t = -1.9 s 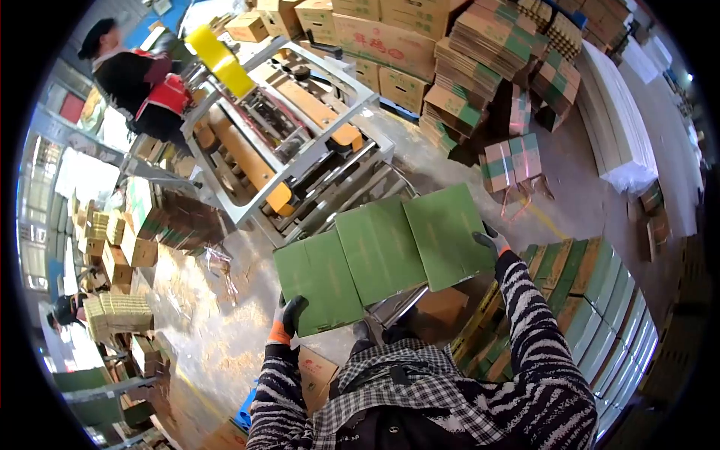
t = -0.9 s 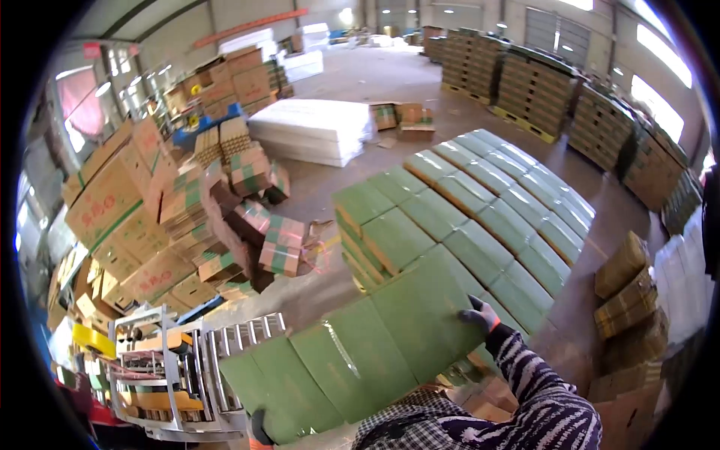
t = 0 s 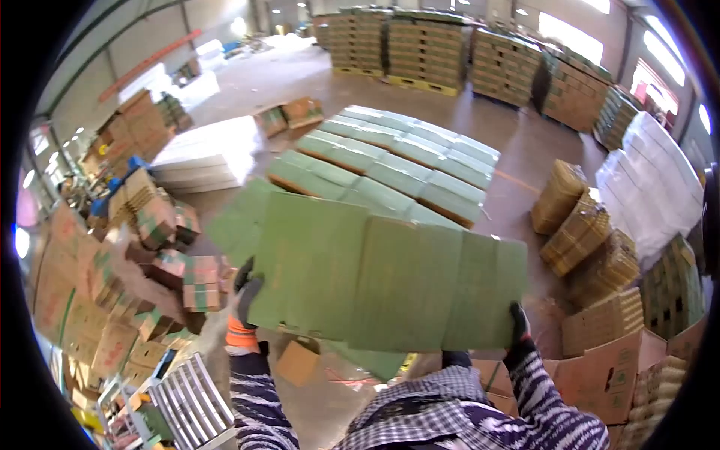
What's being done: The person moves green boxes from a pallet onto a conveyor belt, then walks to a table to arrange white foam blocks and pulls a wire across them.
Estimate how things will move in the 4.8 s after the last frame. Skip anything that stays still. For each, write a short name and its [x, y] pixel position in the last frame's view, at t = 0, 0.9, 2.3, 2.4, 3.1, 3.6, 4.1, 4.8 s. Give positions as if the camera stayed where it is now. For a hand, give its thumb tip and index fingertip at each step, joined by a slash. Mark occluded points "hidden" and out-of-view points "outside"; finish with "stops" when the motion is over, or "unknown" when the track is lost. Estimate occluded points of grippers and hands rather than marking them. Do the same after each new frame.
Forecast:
row of three green boxes: [402, 282] [447, 158] [446, 142] [441, 134] stops
green box: hidden hidden hidden [179, 403] [179, 403] [180, 398] [223, 403] [204, 357]
green box: hidden hidden hidden hidden [162, 416] [162, 416] [162, 416] [177, 408]
left hand: [257, 281]/[255, 259] [398, 119]/[398, 121] [422, 175]/[402, 170] [411, 199]/[390, 191] [220, 397]/[202, 407] [225, 404]/[203, 399] [251, 431]/[231, 422] [196, 417]/[200, 425]
right hand: [513, 306]/[506, 298] [513, 167]/[510, 168] [496, 151]/[491, 157] [497, 155]/[495, 157] [315, 327]/[303, 301] [253, 378]/[241, 356] [250, 397]/[250, 382] [238, 344]/[232, 321]

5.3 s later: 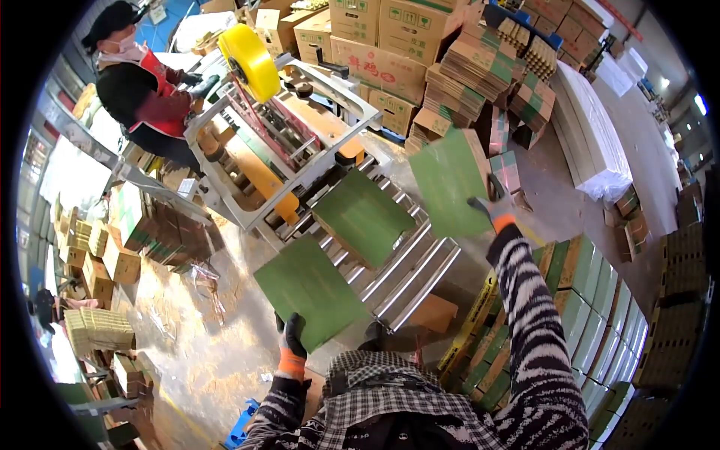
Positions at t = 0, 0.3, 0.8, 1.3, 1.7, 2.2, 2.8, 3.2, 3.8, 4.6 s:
green box: [452, 183] [420, 181] [488, 302] [578, 428] outside outside outside hidden hidden hidden
green box: [309, 290] [307, 258] [347, 297] [568, 345] [600, 396] [614, 401] [614, 394] stops
green box: [362, 216] [360, 213] [425, 298] [584, 397] [582, 440] [594, 432] stops
green box: hidden hidden [341, 196] [341, 196] [341, 196] [341, 196] [341, 196] [341, 196] [341, 196] [357, 209]
left hand: [297, 320]/[288, 306] [292, 284]/[288, 273] [317, 307]/[319, 290] [540, 328]/[541, 321] [605, 377]/[608, 374] [614, 389]/[621, 381] [599, 418]/[610, 407] [479, 313]/[457, 295] [344, 250]/[345, 251] [370, 240]/[360, 231]
right hand: [472, 202]/[490, 178] [442, 183]/[452, 167] [504, 320]/[502, 311] outside/[554, 443] outside outside outside outside [564, 359]/[585, 348] [485, 351]/[505, 323]

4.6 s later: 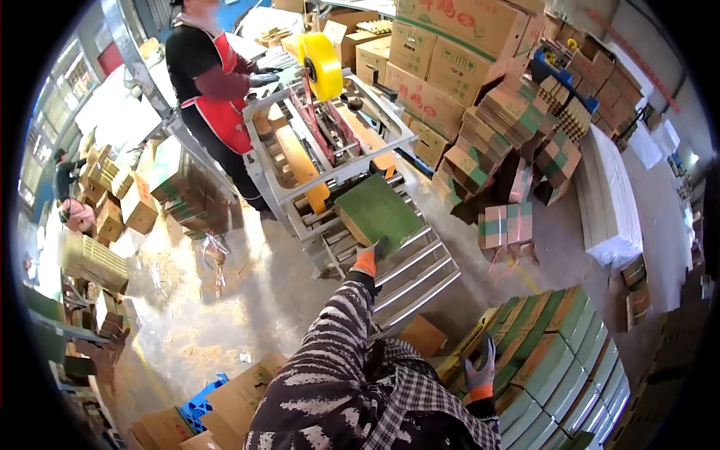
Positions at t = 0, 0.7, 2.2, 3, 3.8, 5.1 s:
green box: [378, 214] [430, 286] [449, 255] [451, 256] [528, 438] outside
green box: hidden hidden [355, 188] [371, 214] [534, 391] outside
left hand: [382, 241]/[376, 233] [401, 315]/[405, 299] [318, 208]/[320, 209] [360, 220]/[366, 226] [542, 380]/[545, 370] [564, 441]/[575, 432]
right hand: [463, 360]/[487, 337] [458, 330]/[465, 312] [441, 281]/[462, 261] [447, 282]/[467, 261] outside outside

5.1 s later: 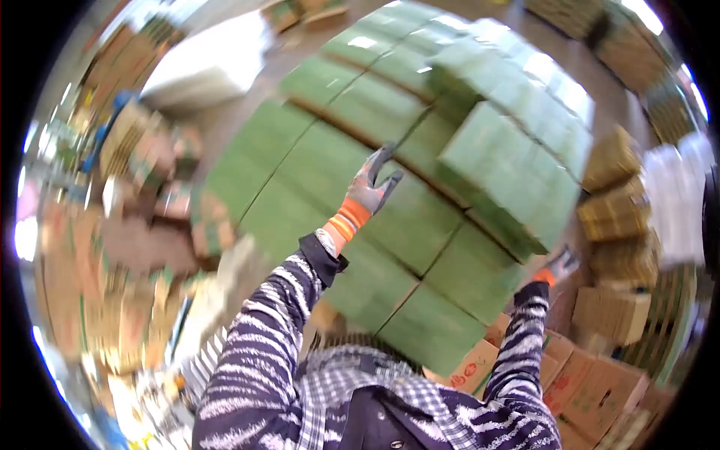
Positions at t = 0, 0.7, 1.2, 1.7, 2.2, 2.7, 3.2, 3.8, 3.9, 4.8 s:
green box with brown sides: [294, 312] [294, 312] [311, 303] [322, 311] [213, 332] [319, 127] [419, 105] hidden hidden hidden
left hand: [392, 181]/[382, 152] [262, 369]/[238, 373] [258, 372]/[238, 375] [259, 373]/[240, 377] [252, 376]/[245, 372] [240, 344]/[237, 338] [230, 327]/[230, 324] [233, 369]/[235, 369] [215, 353]/[218, 361] [166, 348]/[173, 350]
right hand: [563, 249]/[571, 251] [306, 329]/[295, 318] [311, 307]/[303, 298] [320, 317]/[319, 316] [252, 337]/[236, 303] [373, 150]/[345, 115] [406, 140]/[407, 107] [330, 148]/[326, 117] [284, 171]/[276, 147] [121, 306]/[119, 312]

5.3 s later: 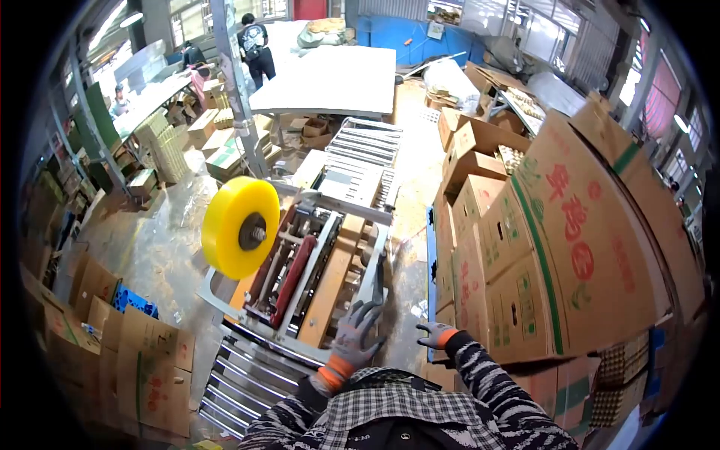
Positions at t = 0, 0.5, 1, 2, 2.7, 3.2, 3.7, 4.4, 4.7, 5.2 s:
open cardboard egg carton: [486, 155] [486, 155] [486, 155] [480, 139] [488, 142] [486, 124] [492, 123] hidden hidden hidden
long bundle of white foam blocks: hidden hidden hidden [310, 76] [310, 76] [310, 76] [310, 76] [353, 52] [359, 48] [359, 47]
left hand: [384, 340]/[380, 310] [406, 289]/[396, 269] [383, 269]/[376, 269] [408, 139]/[398, 132] [398, 148]/[396, 143] [397, 151]/[390, 155] [417, 113]/[413, 116] [350, 65]/[342, 63] [367, 62]/[362, 60] [364, 61]/[361, 58]
right hand: [418, 343]/[419, 327] [445, 282]/[447, 277] [446, 249]/[445, 246] [462, 133]/[466, 121] [470, 149]/[472, 138] [464, 119]/[469, 114] [466, 123]/[469, 127] [421, 81]/[419, 80] [384, 67]/[381, 70] [369, 68]/[368, 69]

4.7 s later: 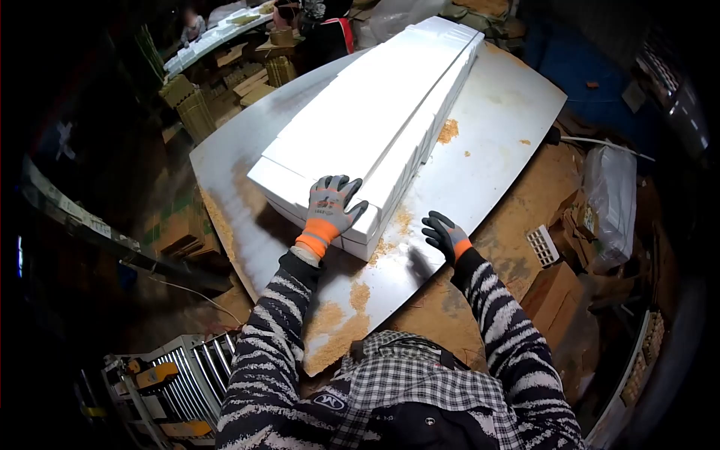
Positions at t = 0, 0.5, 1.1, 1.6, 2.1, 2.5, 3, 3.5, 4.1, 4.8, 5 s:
long bundle of white foam blocks: [371, 126] [422, 95] [458, 80] [377, 55] [377, 55] [377, 55] hidden hidden hidden hidden hidden
left hand: [361, 204]/[356, 182] [361, 189]/[358, 170] [413, 129]/[405, 109] [550, 145]/[554, 133] [575, 148]/[577, 146] [580, 134]/[581, 133] [588, 119]/[587, 121] [595, 133]/[593, 134] [599, 143]/[596, 145] stops
right hand: [434, 223]/[429, 216] [411, 183]/[408, 182] [544, 241]/[540, 241] [567, 227]/[565, 227] [577, 257]/[575, 265] [593, 195]/[594, 199] [603, 181]/[610, 193] [604, 195]/[610, 197] [612, 200]/[621, 210] [635, 228]/[635, 232] [646, 220]/[649, 222]

